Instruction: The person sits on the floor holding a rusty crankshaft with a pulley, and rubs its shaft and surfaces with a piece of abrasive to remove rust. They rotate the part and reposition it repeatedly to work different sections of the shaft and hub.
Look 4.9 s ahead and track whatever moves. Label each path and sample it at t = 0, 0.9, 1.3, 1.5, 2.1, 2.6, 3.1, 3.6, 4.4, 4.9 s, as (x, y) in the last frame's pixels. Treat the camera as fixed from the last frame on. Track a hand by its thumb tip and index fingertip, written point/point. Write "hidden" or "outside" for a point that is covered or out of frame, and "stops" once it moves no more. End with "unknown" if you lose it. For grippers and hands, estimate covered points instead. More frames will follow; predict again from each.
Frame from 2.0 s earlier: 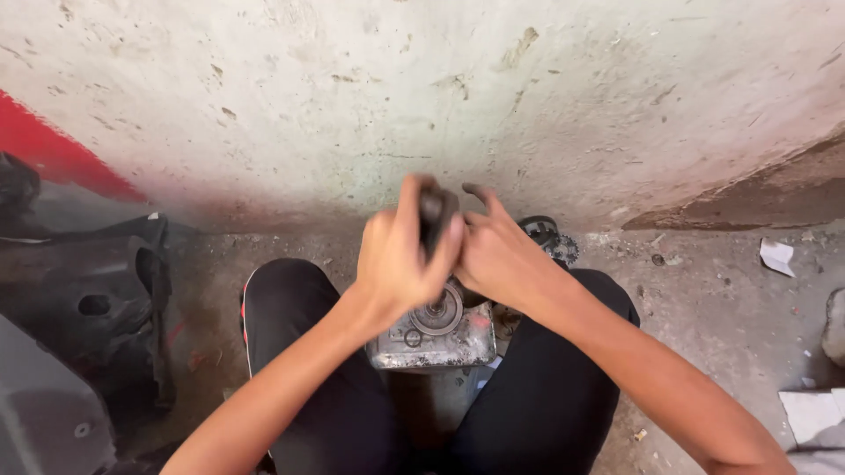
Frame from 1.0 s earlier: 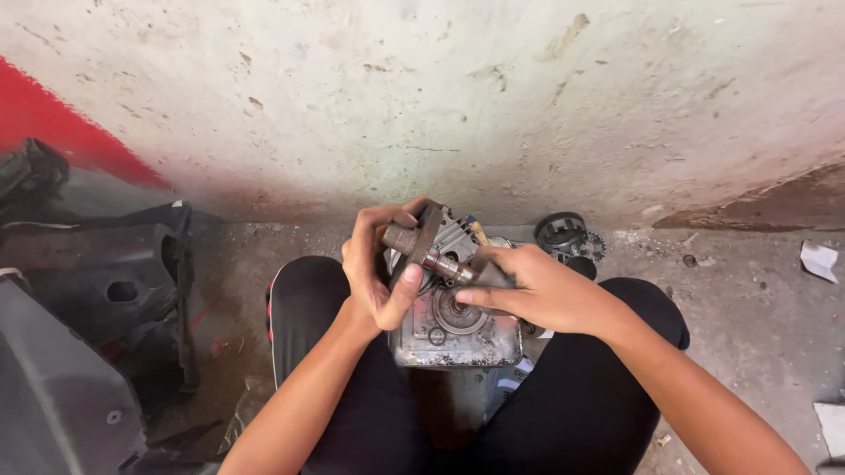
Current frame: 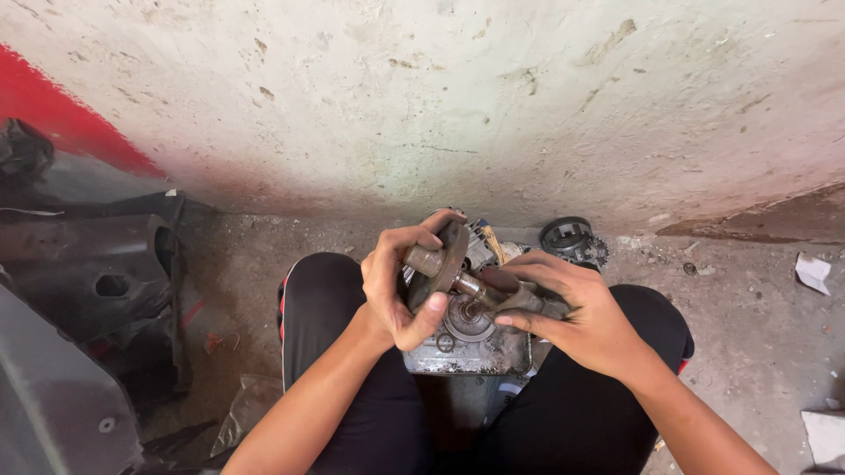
rusty steel crankshaft half: (454, 274) (468, 275) (484, 282) (483, 280) (483, 281) (479, 272) (471, 235) (493, 271) (529, 325) (488, 281)
brown sandpaper piece: (515, 293) (499, 302) (493, 310) (494, 306) (494, 308) (504, 290) (504, 304) (504, 320) (546, 357) hidden
left hand: (441, 290)/(428, 240) (466, 234)/(446, 223) (480, 247)/(466, 221) (476, 243)/(461, 216) (475, 250)/(461, 218) (491, 272)/(476, 227) (489, 239)/(465, 202) (503, 252)/(491, 206) (548, 329)/(557, 261) (520, 281)/(502, 228)
right hand: (501, 325)/(495, 278) (493, 309)/(487, 310) (513, 285)/(494, 298) (507, 284)/(473, 299) (507, 270)/(477, 296) (482, 303)/(480, 299) (480, 271)/(488, 275) (485, 279)/(489, 280) (512, 336)/(506, 355) (487, 322)/(492, 334)

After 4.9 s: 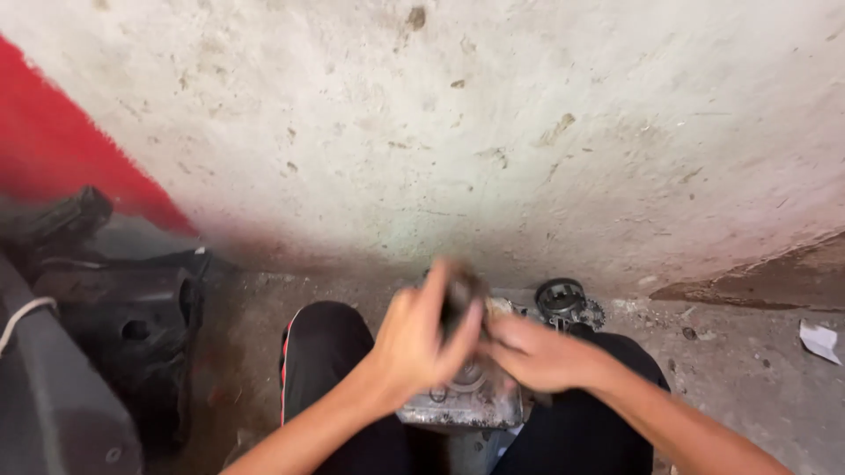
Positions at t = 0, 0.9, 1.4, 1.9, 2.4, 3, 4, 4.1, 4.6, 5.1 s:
rusty steel crankshaft half: (465, 310) (452, 273) (455, 310) (476, 362) (480, 336) (465, 288) (467, 273) (468, 263) (457, 274) (437, 282)
left hand: (479, 304)/(468, 263) (475, 297)/(456, 266) (464, 304)/(454, 265) (471, 357)/(465, 293) (496, 352)/(479, 302) (482, 274)/(470, 247) (479, 251)/(459, 218) (474, 255)/(456, 222) (472, 279)/(464, 241) (405, 247)/(416, 241)
right hand: (469, 351)/(475, 363) (470, 341)/(475, 336) (476, 341)/(488, 342) (475, 366)/(471, 380) (481, 360)/(469, 338) (490, 329)/(484, 321) (486, 297)/(491, 276) (486, 295)/(488, 269) (470, 313)/(470, 301) (521, 294)/(514, 292)

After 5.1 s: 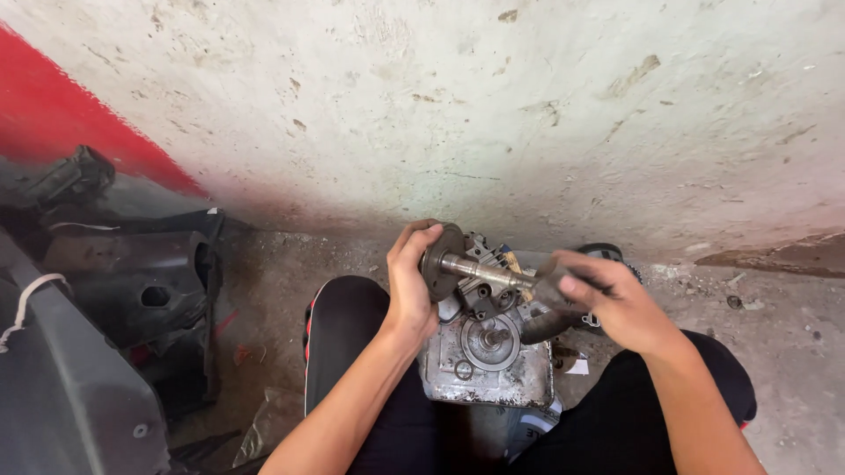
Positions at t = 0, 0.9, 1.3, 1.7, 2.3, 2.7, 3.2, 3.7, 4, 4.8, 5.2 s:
rusty steel crankshaft half: (469, 268) (483, 251) (522, 268) (557, 285) (532, 271) (485, 259) (489, 258) (502, 267) stops
brown sandpaper piece: (554, 289) (524, 262) (536, 266) (576, 271) (548, 266) (585, 255) (597, 258) (578, 264) (590, 284) (510, 284) (514, 284)
left hand: (434, 230)/(445, 223) (433, 238)/(481, 250) (482, 256)/(485, 234) (581, 331)/(519, 238) (522, 282)/(500, 239) (471, 267)/(448, 223) (461, 244)/(466, 229) (492, 265)/(472, 229) (483, 258)/(469, 228) (488, 264)/(472, 231) (480, 258)/(469, 232)
right hand: (562, 283)/(553, 279) (520, 271)/(517, 248) (546, 269)/(541, 253) (589, 270)/(572, 254) (559, 262)/(546, 248) (602, 253)/(597, 236) (579, 268)/(613, 243) (572, 276)/(597, 253) (580, 299)/(611, 276) (508, 311)/(519, 261) (521, 302)/(525, 259)

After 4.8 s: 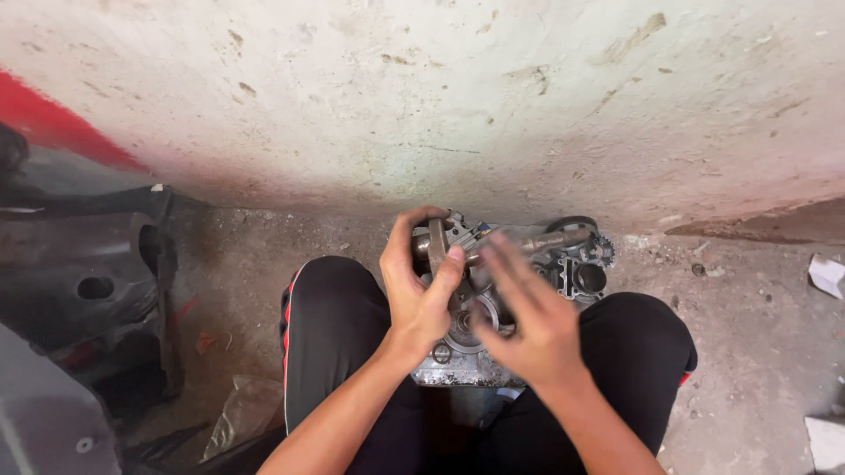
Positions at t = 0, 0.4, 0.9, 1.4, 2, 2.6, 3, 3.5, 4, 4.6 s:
brown sandpaper piece: (486, 272) (490, 271) (493, 262) (530, 247) (488, 258) (552, 219) (485, 264) (486, 265) (492, 264) (600, 259)
left hand: (461, 251)/(442, 214) (452, 244)/(439, 214) (452, 246)/(438, 216) (476, 269)/(443, 218) (469, 261)/(441, 215) (446, 245)/(428, 213) (447, 239)/(438, 214) (449, 240)/(440, 216) (463, 246)/(447, 216) (415, 235)/(465, 247)
right hand: (484, 301)/(495, 247) (497, 289)/(501, 244) (516, 284)/(510, 241) (527, 280)/(524, 235) (475, 298)/(469, 268) (522, 261)/(513, 225) (495, 285)/(480, 256) (494, 279)/(479, 254) (502, 280)/(489, 254) (578, 265)/(594, 236)

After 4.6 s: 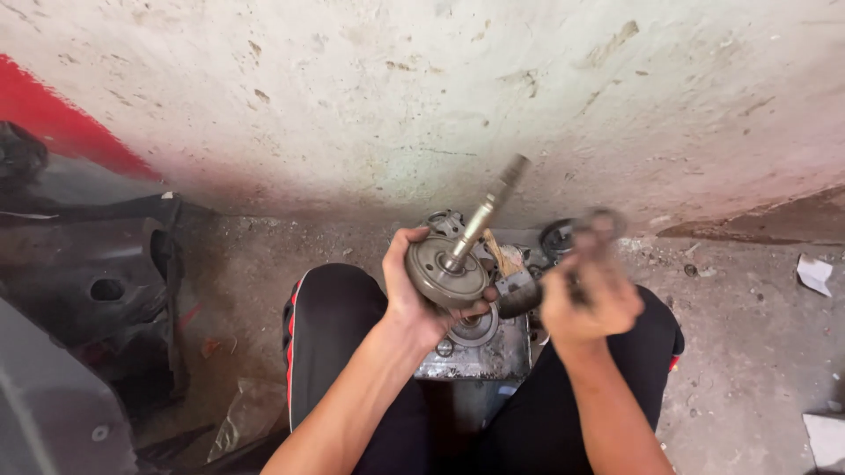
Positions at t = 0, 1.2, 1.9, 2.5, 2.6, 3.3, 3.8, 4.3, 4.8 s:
rusty steel crankshaft half: (458, 253) (615, 202) (573, 216) (518, 248) (517, 253) (737, 199) (585, 313) (485, 323) (452, 320)
brown sandpaper piece: (588, 253) (680, 217) (624, 216) (588, 251) (584, 258) (712, 221) (647, 253) (648, 242) (504, 295)
left hand: (419, 232)/(465, 244) (585, 242)/(625, 230) (539, 215)/(602, 318) (500, 283)/(521, 342) (504, 288)/(530, 312) (689, 246)/(770, 258) (614, 364)/(523, 258) (502, 350)/(441, 272) (486, 333)/(426, 274)
right hand: (569, 261)/(582, 231) (725, 269)/(652, 168) (678, 272)/(588, 179) (603, 303)/(561, 212) (596, 296)/(565, 217) (719, 240)/(687, 198) (669, 300)/(654, 235) (640, 275)/(636, 224) (529, 338)/(495, 295)

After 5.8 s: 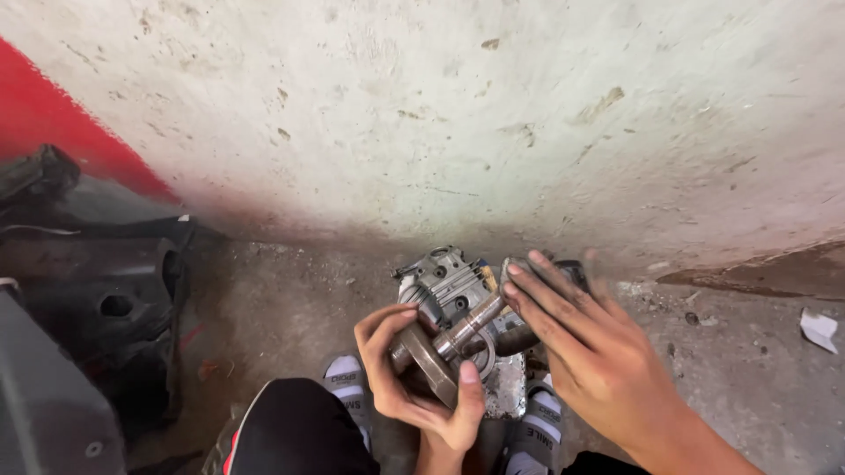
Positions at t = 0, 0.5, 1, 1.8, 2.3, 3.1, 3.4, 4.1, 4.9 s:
rusty steel crankshaft half: (446, 343) (515, 270) (723, 248) (440, 288) (440, 279) (471, 271) (474, 274) (482, 290) (500, 324)
brown sandpaper piece: (518, 280) (611, 207) (745, 232) (509, 321) (489, 310) (509, 307) (511, 304) (532, 329) (554, 325)
left hand: (467, 354)/(405, 306) (532, 302)/(458, 217) (713, 307)/(790, 130) (433, 304)/(444, 228) (441, 292)/(444, 239) (494, 294)/(485, 247) (502, 298)/(491, 251) (505, 316)/(497, 262) (504, 344)/(507, 269)
right hand: (555, 326)/(511, 285) (579, 302)/(607, 224) (692, 280)/(762, 202) (556, 354)/(534, 326) (520, 347)/(494, 322) (530, 366)/(508, 323) (537, 348)/(516, 314) (529, 358)/(513, 320) (564, 350)/(538, 315)

